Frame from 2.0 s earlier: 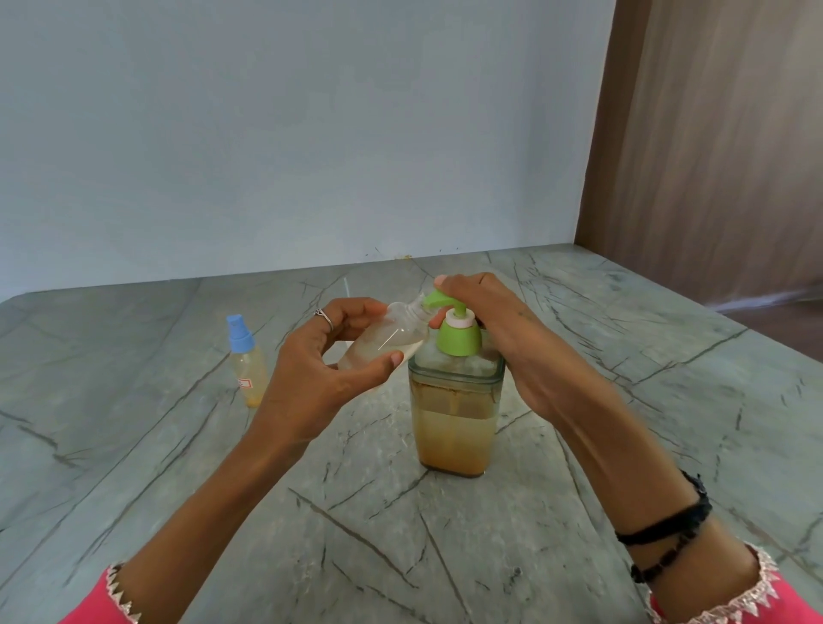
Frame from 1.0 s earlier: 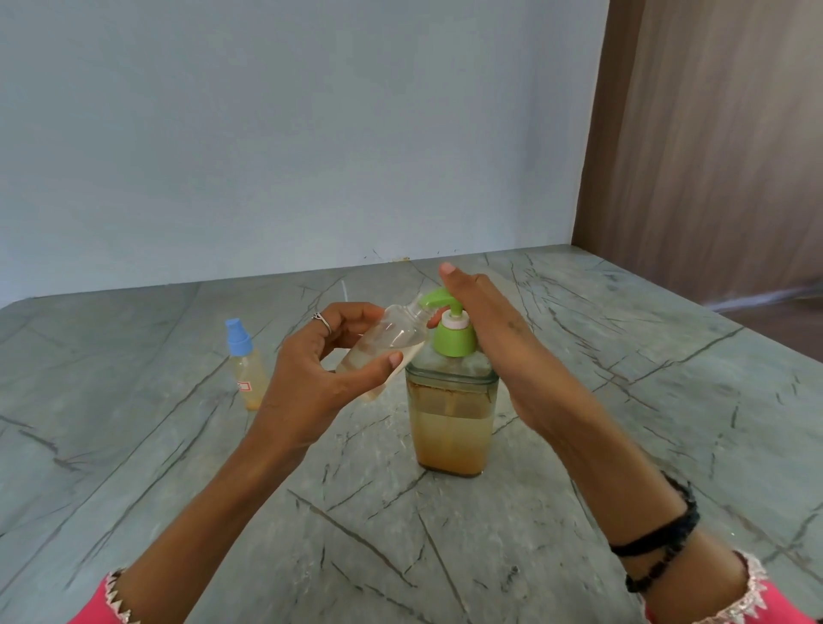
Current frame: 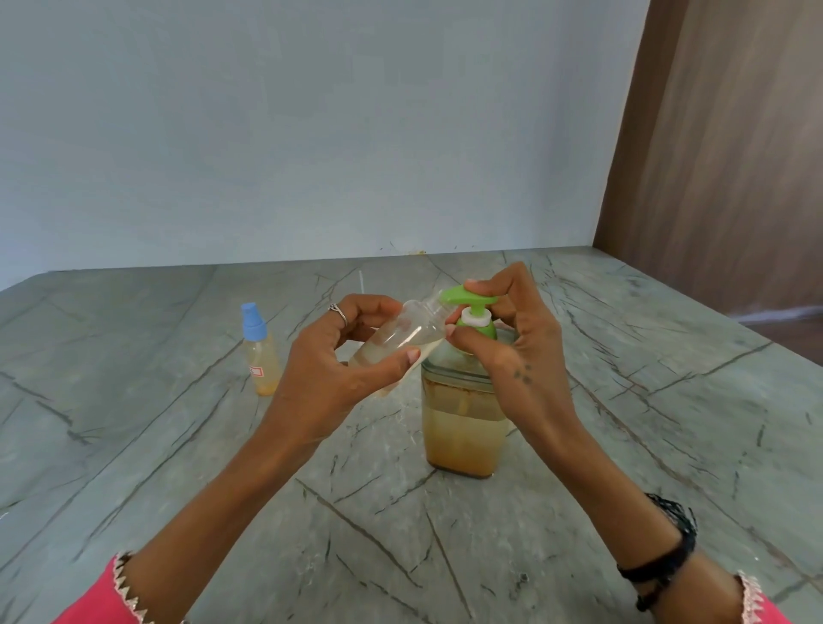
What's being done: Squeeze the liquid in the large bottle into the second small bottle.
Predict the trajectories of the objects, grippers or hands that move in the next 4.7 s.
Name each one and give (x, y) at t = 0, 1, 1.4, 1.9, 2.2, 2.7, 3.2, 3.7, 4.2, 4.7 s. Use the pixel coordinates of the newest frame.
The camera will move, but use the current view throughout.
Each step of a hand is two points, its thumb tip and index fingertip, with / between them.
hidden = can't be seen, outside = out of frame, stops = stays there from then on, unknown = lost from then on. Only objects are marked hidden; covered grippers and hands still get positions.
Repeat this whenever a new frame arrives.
right hand: (439, 325)/(464, 298) (441, 321)/(458, 283) (446, 320)/(460, 278) (447, 321)/(460, 289) (450, 321)/(469, 261) (450, 318)/(458, 283) (450, 326)/(459, 279) (455, 320)/(456, 293) (452, 321)/(459, 280) (453, 321)/(455, 292)

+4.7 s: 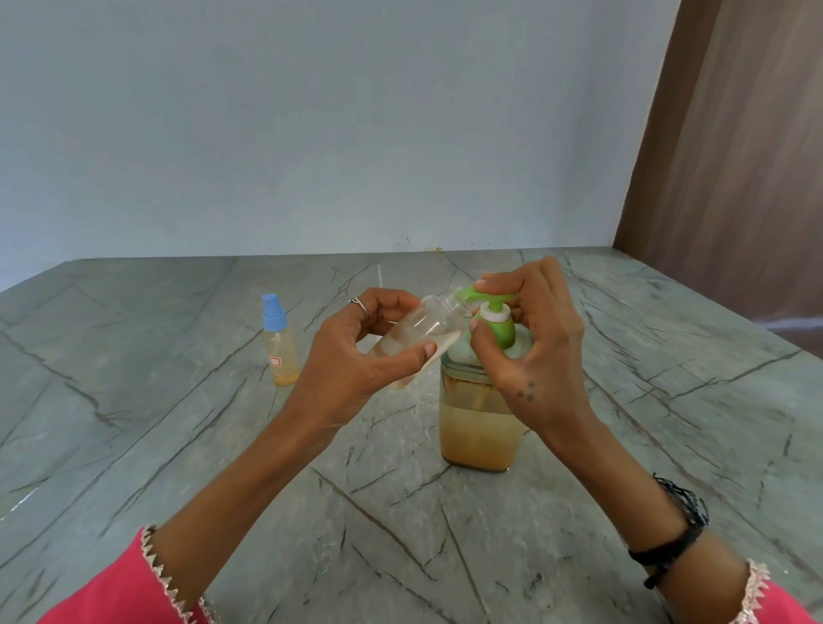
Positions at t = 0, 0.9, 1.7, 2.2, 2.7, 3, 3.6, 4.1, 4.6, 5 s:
right hand: (474, 316)/(477, 287) (476, 317)/(480, 282) (494, 313)/(481, 289) (491, 300)/(480, 288) (484, 303)/(479, 281) (487, 291)/(480, 292) (491, 296)/(472, 278) (493, 316)/(479, 270) (492, 298)/(473, 292) (489, 307)/(471, 278)

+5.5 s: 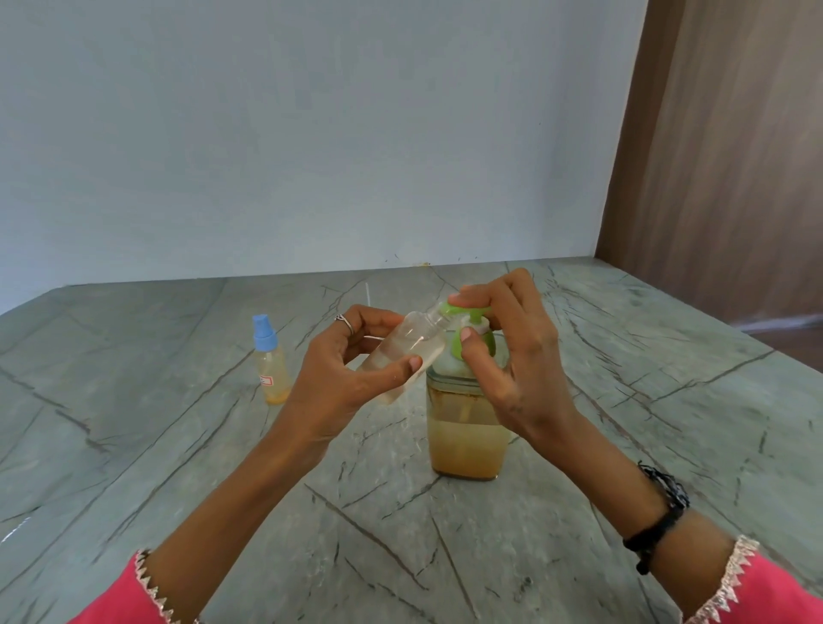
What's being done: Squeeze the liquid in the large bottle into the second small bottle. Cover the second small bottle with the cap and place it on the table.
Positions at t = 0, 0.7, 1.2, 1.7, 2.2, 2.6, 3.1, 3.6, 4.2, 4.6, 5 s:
small clear bottle: (405, 350) (405, 352) (406, 352) (404, 354) (389, 375) (351, 403) (338, 399) (336, 392) (335, 393) (339, 396) (351, 404)
white spray cap with tube: (368, 300) (368, 300) (368, 300) (368, 300) (368, 300) (368, 300) (368, 300) (368, 300) (362, 348) (297, 370) (316, 383)
left hand: (421, 363)/(407, 326) (419, 366)/(408, 328) (420, 367)/(413, 327) (418, 365)/(399, 325) (396, 379)/(387, 337) (361, 400)/(346, 361) (353, 389)/(331, 361) (348, 385)/(328, 354) (346, 387)/(329, 359) (350, 391)/(339, 363) (359, 399)/(349, 368)
right hand: (465, 322)/(450, 302) (460, 317)/(452, 305) (455, 310)/(452, 305) (466, 316)/(451, 291) (476, 312)/(465, 289) (429, 344)/(423, 324) (375, 384)/(359, 353) (394, 365)/(404, 340) (371, 345)/(393, 327) (345, 349)/(348, 326) (366, 351)/(368, 318)

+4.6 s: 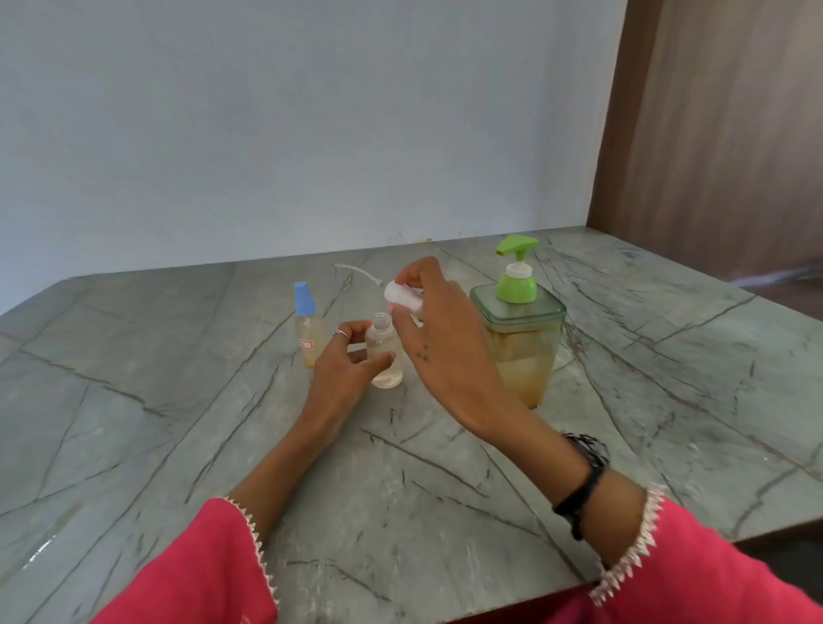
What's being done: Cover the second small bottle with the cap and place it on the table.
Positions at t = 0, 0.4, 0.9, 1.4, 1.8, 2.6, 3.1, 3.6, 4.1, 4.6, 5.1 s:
small clear bottle: (383, 351) (394, 359) stops
white spray cap with tube: (401, 296) (429, 299) (432, 277) (399, 294) (389, 302) (398, 308) stops
left hand: (392, 347)/(381, 322) (402, 353)/(389, 327) (404, 354)/(389, 326) (404, 354)/(392, 329) (404, 352)/(394, 327) (400, 351)/(392, 326) (398, 356)/(396, 327) (394, 357)/(398, 328) (400, 350)/(401, 327) (401, 353)/(399, 327) (397, 354)/(395, 326)
right hand: (398, 302)/(399, 280) (421, 299)/(421, 270) (425, 284)/(434, 258) (396, 296)/(404, 258) (389, 319)/(386, 280) (393, 323)/(391, 274) (395, 319)/(391, 278) (398, 316)/(384, 283) (377, 333)/(421, 273) (391, 330)/(426, 282) (399, 330)/(426, 291)

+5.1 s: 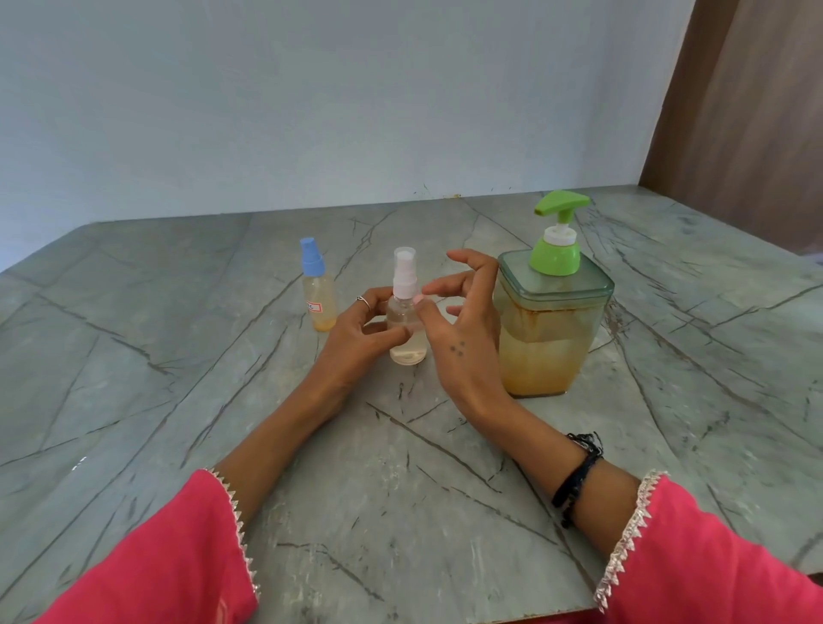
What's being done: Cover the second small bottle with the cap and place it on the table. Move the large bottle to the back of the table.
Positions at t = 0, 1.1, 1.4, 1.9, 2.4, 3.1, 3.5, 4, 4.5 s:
small clear bottle: (406, 331) (415, 336) (416, 334) (413, 336) (409, 326) (394, 296) (386, 289) stops
white spray cap with tube: (405, 274) (413, 280) (414, 277) (411, 278) (406, 274) (390, 247) (382, 242) stops
left hand: (409, 323)/(409, 291) (418, 327)/(414, 296) (421, 329)/(411, 297) (421, 329)/(405, 308) (418, 322)/(396, 285) (386, 321)/(376, 292) (389, 320)/(374, 283) (391, 312)/(395, 301) (514, 347)/(491, 276)
right hand: (412, 296)/(446, 253) (381, 302)/(424, 250) (397, 289)/(432, 246) (393, 289)/(440, 270) (402, 339)/(416, 272) (398, 312)/(409, 297) (403, 310)/(396, 295) (400, 304)/(396, 303) (536, 310)/(542, 292)

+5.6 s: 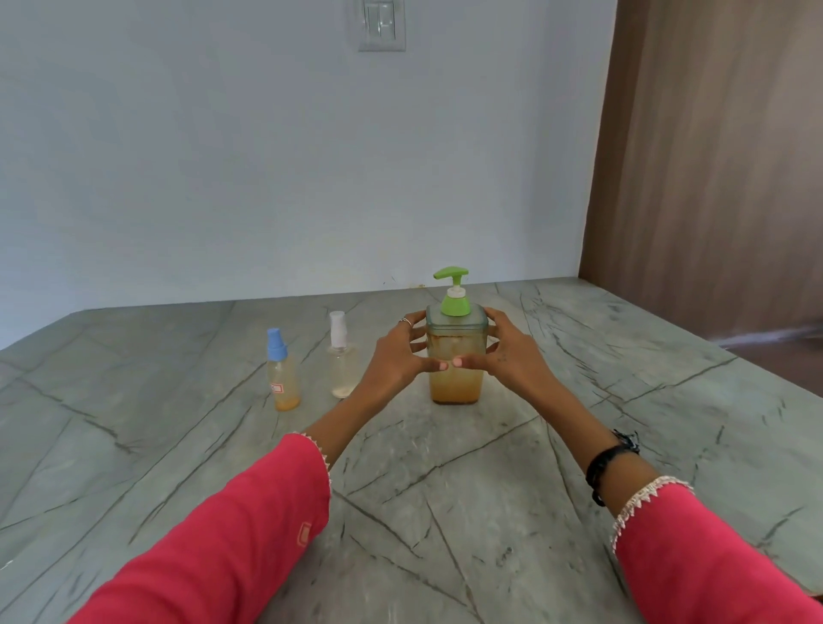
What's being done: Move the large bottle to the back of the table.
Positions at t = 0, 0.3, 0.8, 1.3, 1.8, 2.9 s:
left hand: (450, 366)/(425, 310) (450, 360)/(426, 307) (446, 360)/(429, 298) (449, 360)/(428, 299) (444, 359)/(416, 297) (425, 343)/(416, 300)
right hand: (448, 358)/(476, 302) (448, 353)/(475, 300) (454, 294)/(476, 264) (442, 291)/(453, 299) (457, 304)/(471, 277) (450, 334)/(469, 300)

